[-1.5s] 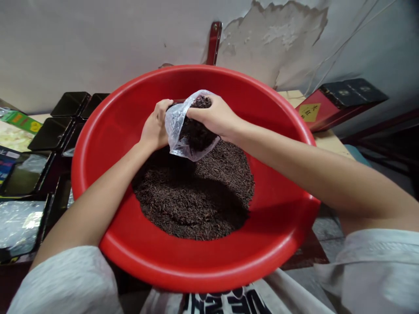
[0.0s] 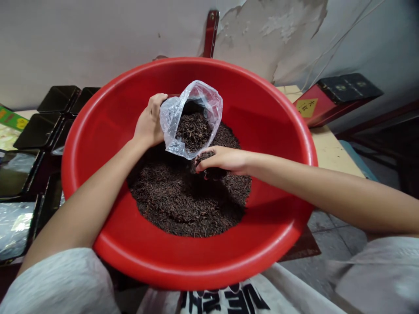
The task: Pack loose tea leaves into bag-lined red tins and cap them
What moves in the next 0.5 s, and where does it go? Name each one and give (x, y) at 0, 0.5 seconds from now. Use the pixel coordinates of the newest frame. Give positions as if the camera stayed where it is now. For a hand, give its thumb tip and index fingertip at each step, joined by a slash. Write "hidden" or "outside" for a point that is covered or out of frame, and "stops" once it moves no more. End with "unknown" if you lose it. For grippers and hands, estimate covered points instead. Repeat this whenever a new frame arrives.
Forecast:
right hand: (197, 170)/(195, 167) (180, 113)/(179, 102)

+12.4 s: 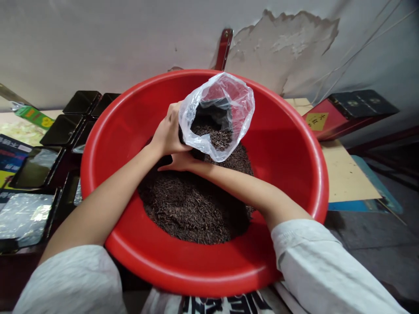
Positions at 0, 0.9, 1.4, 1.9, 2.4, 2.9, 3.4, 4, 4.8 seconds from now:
red tea tin: (204, 129) (204, 126) (205, 125) (206, 127) (198, 129) (200, 118) (220, 143) (211, 135) (211, 135)
clear plastic liner bag: (217, 115) (215, 114) (214, 113) (212, 120) (206, 118) (205, 105) (209, 93) (212, 112) (212, 115)
left hand: (195, 144)/(191, 109) (195, 148)/(194, 110) (195, 147)/(191, 106) (196, 145)/(190, 111) (194, 147)/(189, 106) (195, 142)/(183, 99) (204, 139)/(198, 105) (206, 145)/(228, 128) (231, 135)/(228, 136)
right hand: (158, 172)/(162, 143) (189, 178)/(190, 178) (225, 168)/(222, 173) (197, 116)/(201, 105) (205, 204)/(207, 197) (211, 154)/(224, 117) (230, 141)/(223, 103) (207, 153)/(215, 112) unknown

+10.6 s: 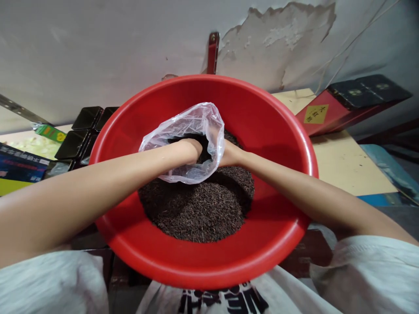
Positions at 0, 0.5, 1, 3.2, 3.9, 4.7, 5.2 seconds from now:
red tea tin: (193, 159) (193, 152) (192, 149) (192, 150) hidden (192, 148) (192, 149)
clear plastic liner bag: (183, 140) (184, 126) (185, 131) (185, 130) hidden (187, 130) (187, 129)

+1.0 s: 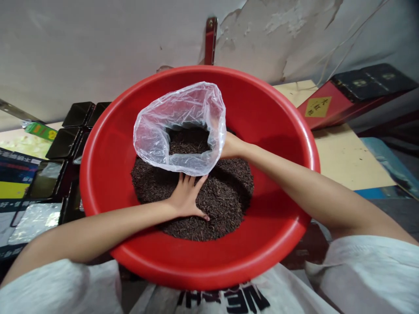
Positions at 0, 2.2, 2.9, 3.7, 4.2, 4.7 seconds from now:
left hand: (207, 224)/(205, 179) (227, 193)/(227, 189) (224, 205)/(222, 183) (238, 215)/(233, 207) (204, 133)/(201, 120) (221, 194)/(233, 186)

